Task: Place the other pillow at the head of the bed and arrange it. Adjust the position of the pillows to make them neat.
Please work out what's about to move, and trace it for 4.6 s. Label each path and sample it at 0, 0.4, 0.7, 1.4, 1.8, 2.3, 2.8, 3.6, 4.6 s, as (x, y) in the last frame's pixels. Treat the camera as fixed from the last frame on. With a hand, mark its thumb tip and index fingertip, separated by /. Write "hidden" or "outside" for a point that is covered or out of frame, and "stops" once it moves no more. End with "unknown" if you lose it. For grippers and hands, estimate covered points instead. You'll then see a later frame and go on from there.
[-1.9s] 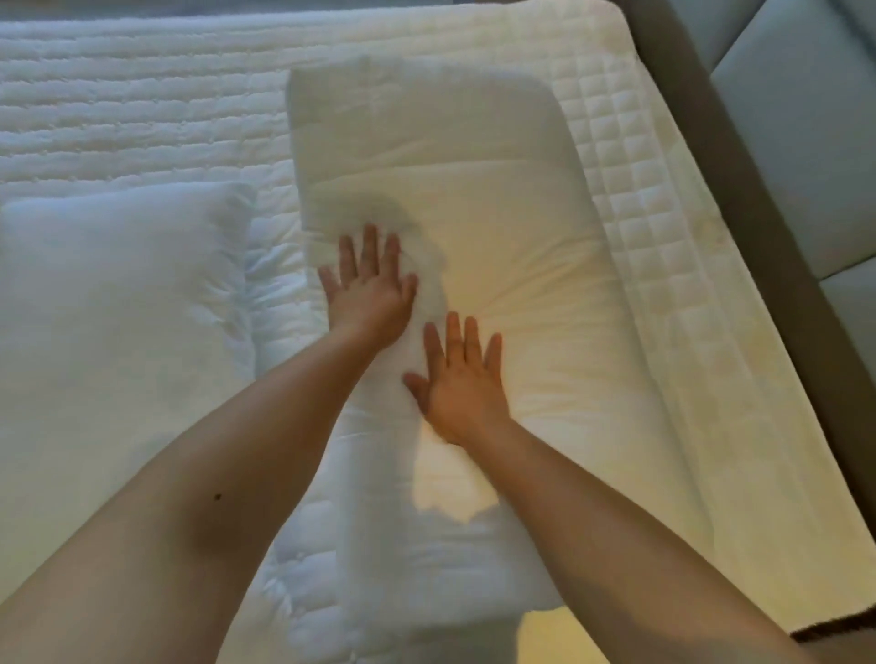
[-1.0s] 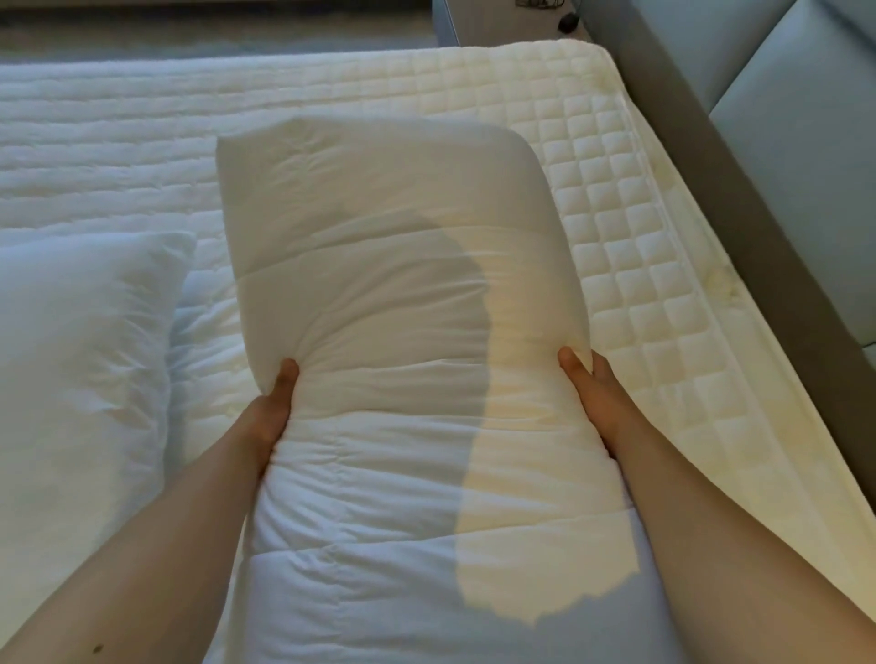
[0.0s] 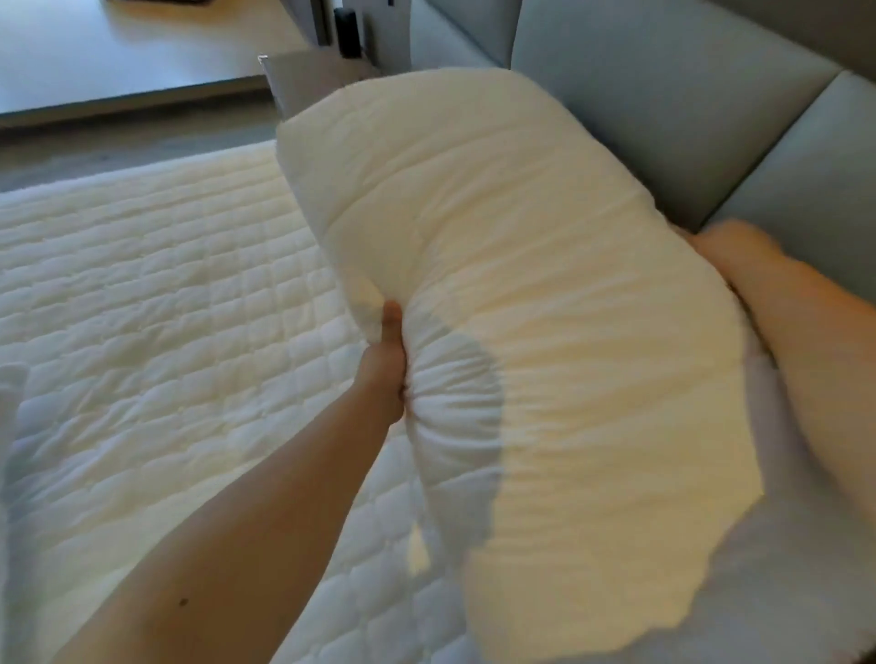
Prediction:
large quilted white pillow: (561, 342) (535, 377) (551, 379) (532, 381) (534, 376) (522, 372) (520, 373) (534, 383) (534, 383)
left hand: (400, 297)/(429, 344) (414, 362)/(422, 390) (418, 345)/(440, 375) (452, 215)/(432, 158) (472, 262)/(462, 235) (486, 269)/(475, 240) (520, 252)/(519, 228) (434, 255)/(413, 229) (371, 277)/(353, 249)
right hand: (654, 231)/(694, 252) (616, 310)/(640, 312) (638, 292)/(651, 310) (482, 464)/(500, 424) (580, 416)/(616, 399) (569, 422)/(595, 408) (568, 421)/(591, 408) (472, 470)/(495, 412) (451, 489)/(475, 445)

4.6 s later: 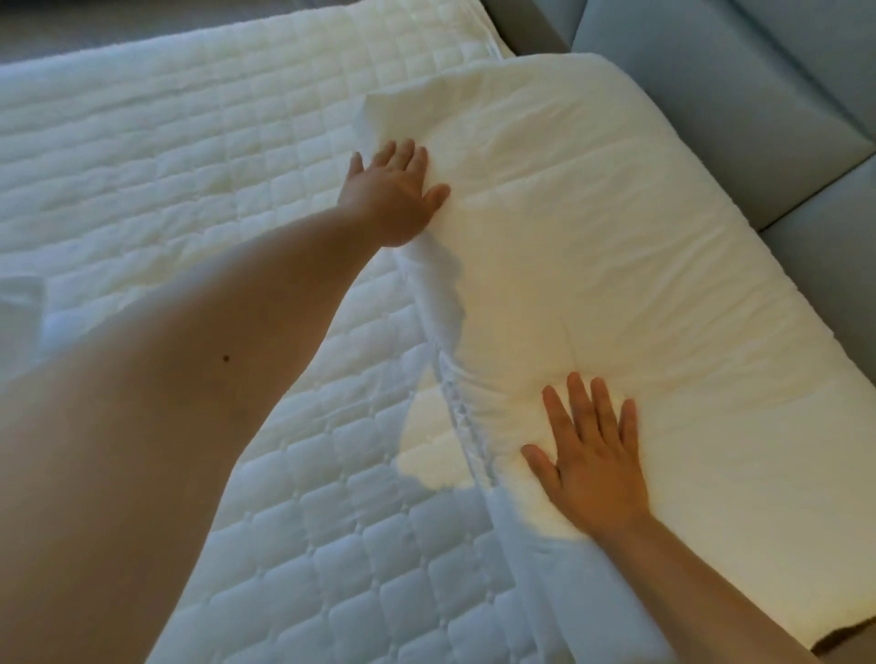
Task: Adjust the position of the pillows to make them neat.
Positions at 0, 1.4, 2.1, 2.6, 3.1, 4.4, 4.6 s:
smooth white pillow: (19, 322) outside outside outside outside (699, 254) (690, 267)
left hand: (442, 185)/(416, 147) outside outside outside outside (587, 239)/(566, 278) (576, 90)/(513, 21)
right hand: (530, 441)/(554, 392) outside/(47, 560) outside/(86, 479) outside outside/(67, 346) (849, 125)/(840, 173) outside

